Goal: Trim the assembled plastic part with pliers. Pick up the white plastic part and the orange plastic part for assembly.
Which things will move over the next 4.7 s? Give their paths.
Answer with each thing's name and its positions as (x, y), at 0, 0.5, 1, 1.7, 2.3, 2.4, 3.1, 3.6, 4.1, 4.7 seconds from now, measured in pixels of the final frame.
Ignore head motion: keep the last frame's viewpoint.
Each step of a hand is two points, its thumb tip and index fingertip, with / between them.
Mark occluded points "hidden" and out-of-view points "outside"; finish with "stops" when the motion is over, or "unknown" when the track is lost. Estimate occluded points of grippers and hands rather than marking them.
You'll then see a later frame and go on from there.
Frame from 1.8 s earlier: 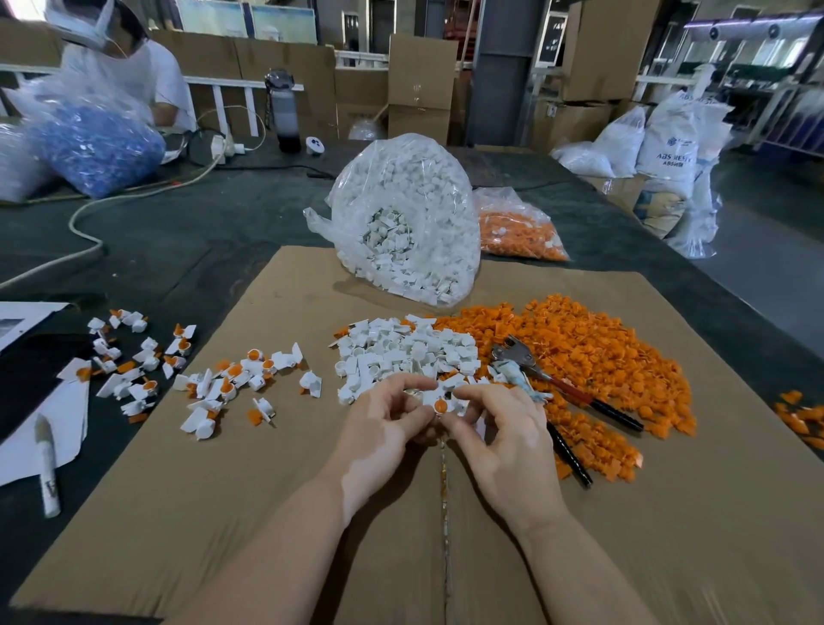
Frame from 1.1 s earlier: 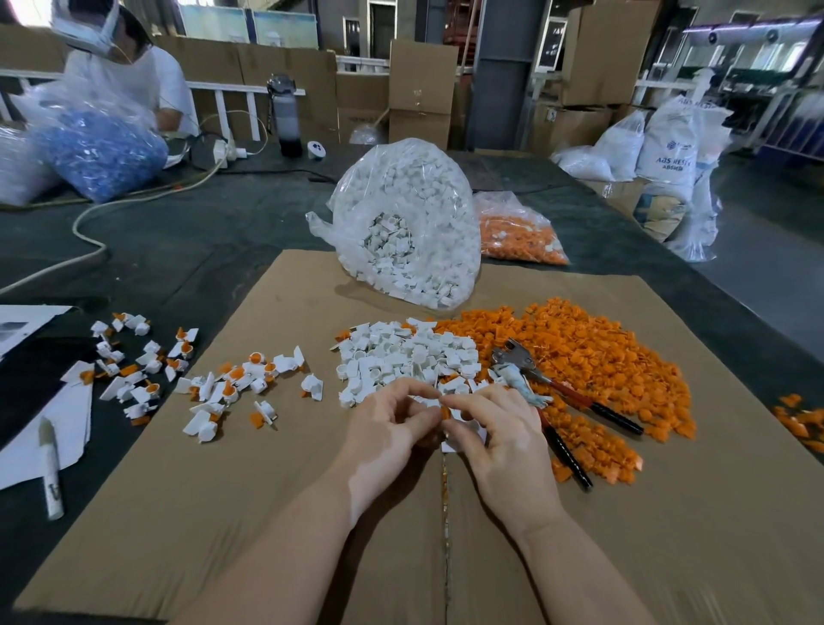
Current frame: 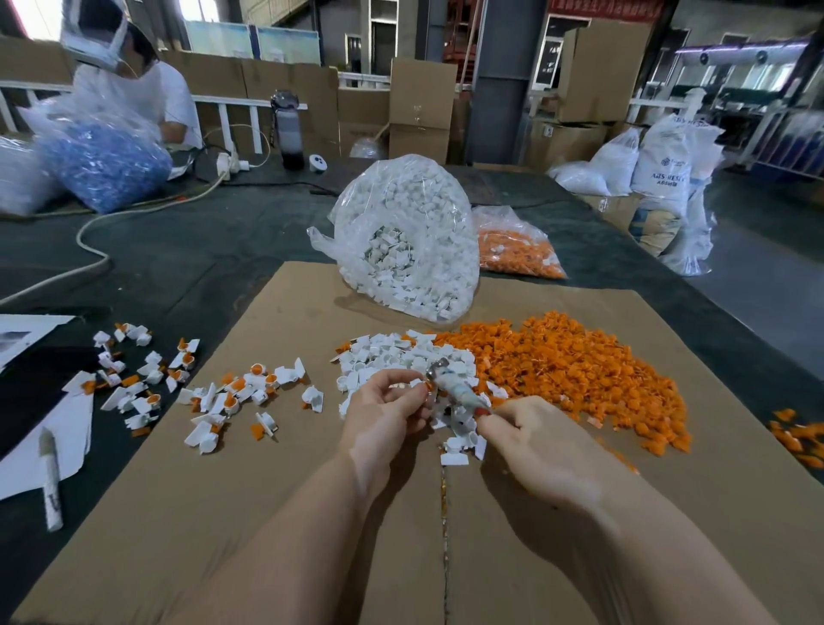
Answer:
pliers with red and black handles: (479, 408) (464, 414) (482, 409) (541, 408) stops
white and orange plastic assembly: (424, 385) (412, 383) (406, 384) (436, 414) (435, 421) (434, 422) (438, 427) (437, 430) (333, 393) hidden
left hand: (426, 385)/(424, 376) (414, 381)/(409, 373) (407, 383)/(404, 375) (422, 397)/(443, 383) (445, 433)/(448, 399) (446, 434)/(451, 403) (448, 437)/(448, 407) (450, 439)/(449, 410) (343, 391)/(342, 370) (332, 393)/(323, 357)
right hand: (477, 411)/(509, 445) (452, 409)/(480, 444) (470, 402)/(493, 419) (465, 428)/(453, 401) (454, 424)/(449, 415) (447, 428)/(444, 422) (456, 427)/(452, 424) (452, 435)/(445, 437) (481, 418)/(475, 413) (498, 433)/(490, 418)

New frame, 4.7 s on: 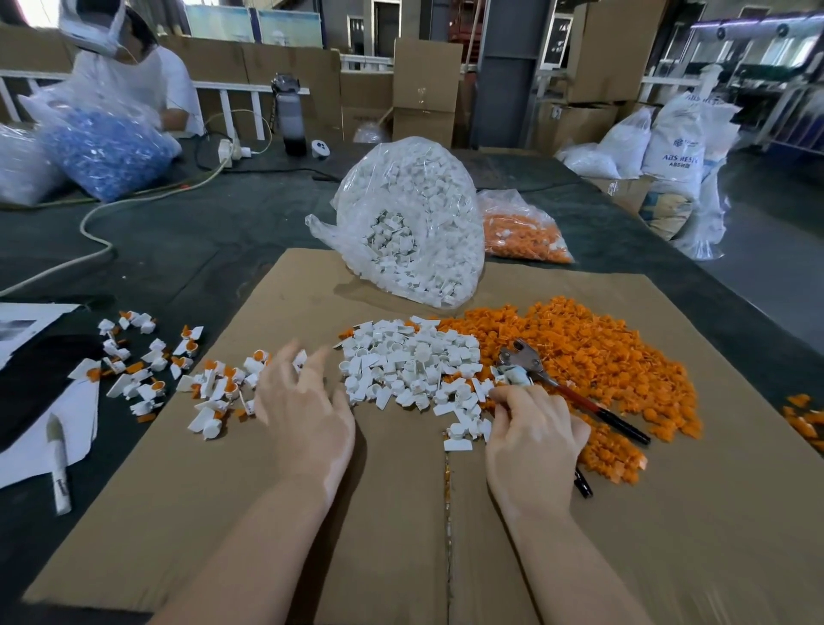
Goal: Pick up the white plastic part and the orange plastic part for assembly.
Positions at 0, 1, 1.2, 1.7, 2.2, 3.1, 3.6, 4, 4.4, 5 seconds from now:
white plastic part: hidden (434, 401) (440, 399) (444, 404) (436, 396) (450, 414) (441, 403) (442, 403) (440, 398) (426, 376)
orange plastic part: hidden hidden hidden hidden (467, 400) (455, 418) (448, 408) (449, 408) (448, 406) (437, 378)
left hand: (334, 379)/(325, 344) (446, 393)/(447, 396) (446, 388)/(455, 383) (454, 399)/(449, 402) (439, 393)/(451, 387) (453, 412)/(456, 409) (434, 403)/(443, 394) (445, 401)/(445, 394) (444, 400)/(441, 390) (434, 376)/(427, 370)
right hand: (502, 418)/(494, 403) (569, 399)/(554, 383) (603, 407)/(563, 389) (570, 378)/(563, 378) (471, 401)/(463, 389) (460, 420)/(460, 424) (448, 415)/(447, 387) (451, 414)/(443, 391) (470, 400)/(483, 379) (525, 376)/(553, 383)

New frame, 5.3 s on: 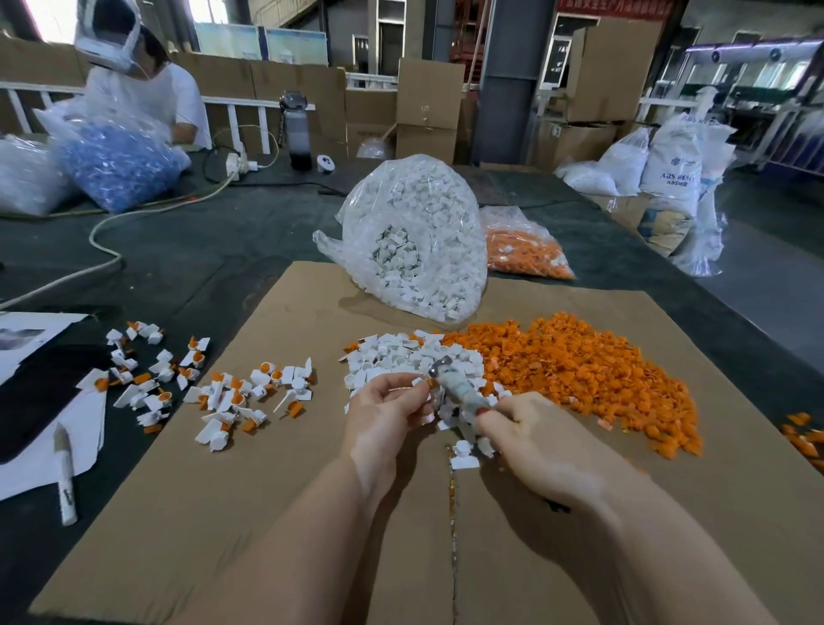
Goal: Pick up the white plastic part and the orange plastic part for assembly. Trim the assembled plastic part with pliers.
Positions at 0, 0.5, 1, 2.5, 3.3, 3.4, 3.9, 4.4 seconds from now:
pliers with red and black handles: (482, 408) (472, 417) (471, 420) (578, 410) stops
white plastic part: (422, 384) (419, 384) (417, 387) (449, 421) (455, 428) (432, 422) (306, 393) (311, 393)
orange plastic part: (431, 383) (426, 385) (425, 388) (448, 430) (458, 436) (436, 421) (372, 411) (315, 403)
left hand: (428, 385)/(423, 380) (423, 387)/(417, 381) (421, 391)/(415, 386) (439, 405)/(453, 396) (467, 438)/(467, 408) (446, 421)/(453, 406) (298, 393)/(309, 379) (484, 448)/(475, 426)
right hand: (474, 409)/(503, 442) (463, 421)/(495, 448) (450, 415)/(477, 442) (484, 431)/(477, 418) (478, 432)/(477, 435) (510, 426)/(510, 420) (524, 435)/(529, 435) (521, 437)/(523, 428)

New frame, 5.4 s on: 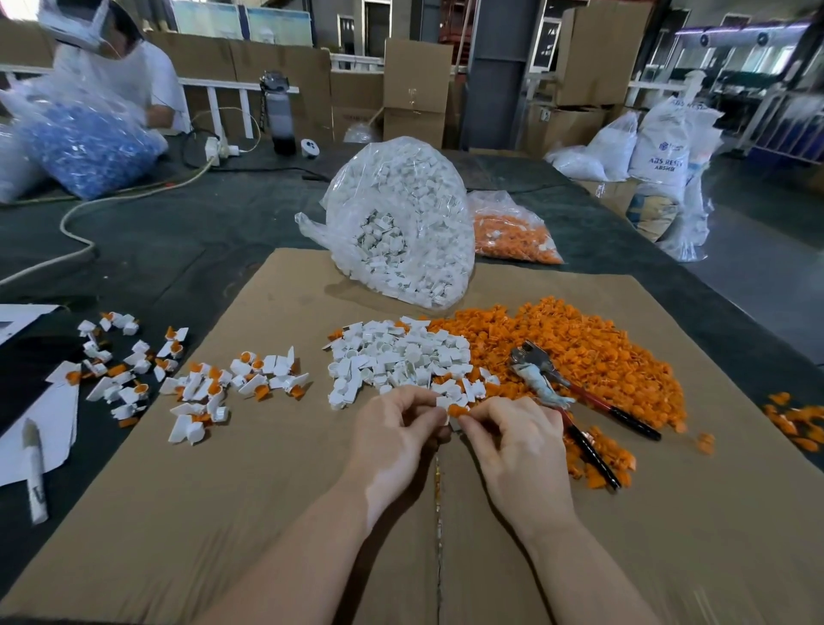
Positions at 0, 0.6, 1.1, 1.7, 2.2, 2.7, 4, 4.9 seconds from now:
pliers with red and black handles: (561, 396) (561, 396) (561, 396) (561, 396) (559, 394) (473, 403) (464, 412) (552, 386)
white plastic part: (444, 405) (442, 408) (439, 409) (436, 400) (428, 387) (413, 376) (408, 381) (436, 392)
orange plastic part: (456, 410) (449, 412) (449, 415) (448, 407) (440, 392) (422, 378) (418, 381) (438, 406)
left hand: (442, 410)/(449, 404) (437, 408)/(444, 403) (438, 410)/(450, 397) (445, 404)/(444, 394) (437, 390)/(434, 381) (422, 381)/(416, 370) (415, 384)/(412, 374) (427, 390)/(439, 367)
right hand: (463, 424)/(473, 432) (450, 429)/(462, 422) (453, 430)/(452, 407) (502, 394)/(516, 367) (550, 395)/(583, 395) (471, 401)/(494, 440) (444, 409)/(468, 435) (488, 402)/(495, 369)

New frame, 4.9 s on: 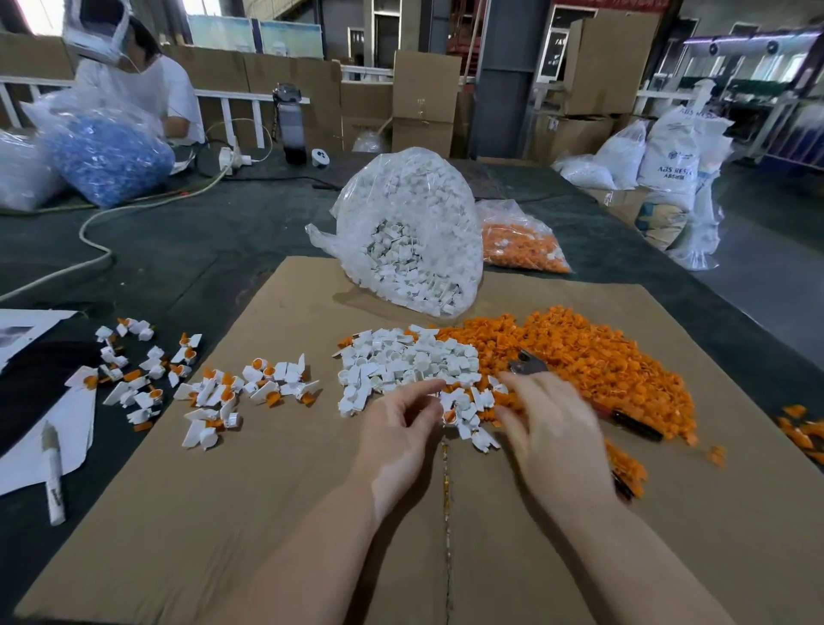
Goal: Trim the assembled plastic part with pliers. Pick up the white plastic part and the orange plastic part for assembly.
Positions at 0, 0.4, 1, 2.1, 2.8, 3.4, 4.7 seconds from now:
white plastic part: (445, 401) (449, 418) (398, 405) (286, 370) stops
orange plastic part: (447, 415) (451, 428) hidden (302, 362) stops
white plastic part: hidden hidden hidden hidden (425, 416) (429, 412) (452, 415)
left hand: (436, 399)/(448, 376) (462, 436)/(466, 401) (415, 396)/(418, 391) (425, 402)/(433, 386) (440, 405)/(434, 392) (434, 410)/(438, 399) (448, 419)/(455, 415)
right hand: (497, 412)/(504, 379) (460, 430)/(456, 428) (512, 413)/(507, 410) (512, 414)/(514, 409) (513, 414)/(514, 414) (517, 405)/(514, 406) (467, 428)/(469, 432)

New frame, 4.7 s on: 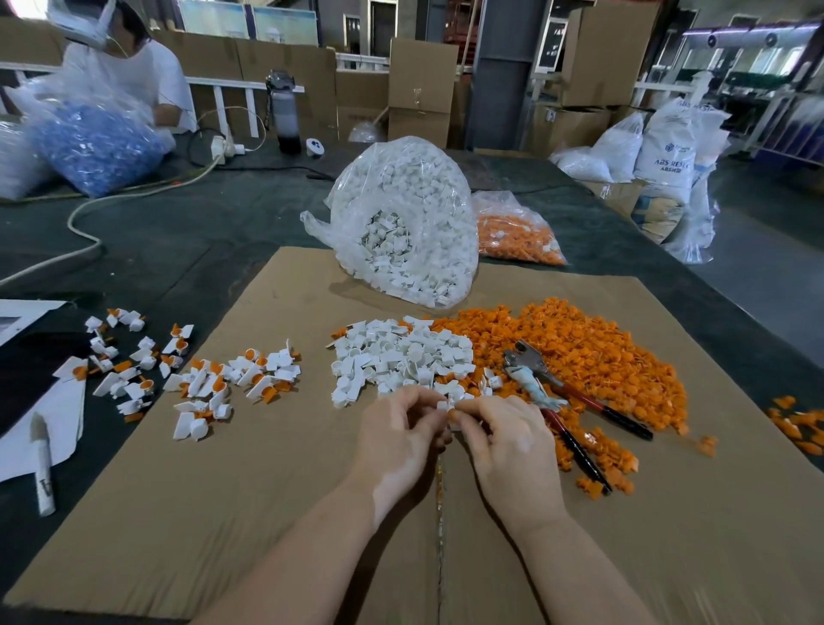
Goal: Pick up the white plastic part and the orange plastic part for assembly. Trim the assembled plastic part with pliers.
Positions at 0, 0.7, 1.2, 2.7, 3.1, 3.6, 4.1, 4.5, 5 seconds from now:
pliers with red and black handles: (555, 394) (555, 394) (555, 394) (500, 381) (474, 396) (466, 398) (471, 402) (530, 385) (542, 383)
white plastic part: (445, 405) (440, 404) (440, 404) (424, 375) (415, 370) (411, 374) (412, 374) (422, 381) (432, 387)
orange plastic part: (452, 412) (448, 411) (447, 410) (434, 379) (425, 370) (420, 374) (421, 374) (428, 390) (430, 400)
left hand: (441, 409)/(448, 404) (438, 402)/(448, 390) (439, 402)/(447, 392) (432, 376)/(424, 367) (423, 373)/(419, 367) (418, 378)/(413, 370) (417, 381)/(414, 372) (422, 382)/(422, 372) (426, 380)/(437, 365)
right hand: (460, 417)/(461, 422) (452, 419)/(449, 398) (451, 421)/(449, 401) (492, 375)/(517, 415) (477, 394)/(501, 428) (446, 391)/(475, 425) (457, 396)/(481, 419) (507, 381)/(535, 380) (533, 384)/(561, 361)

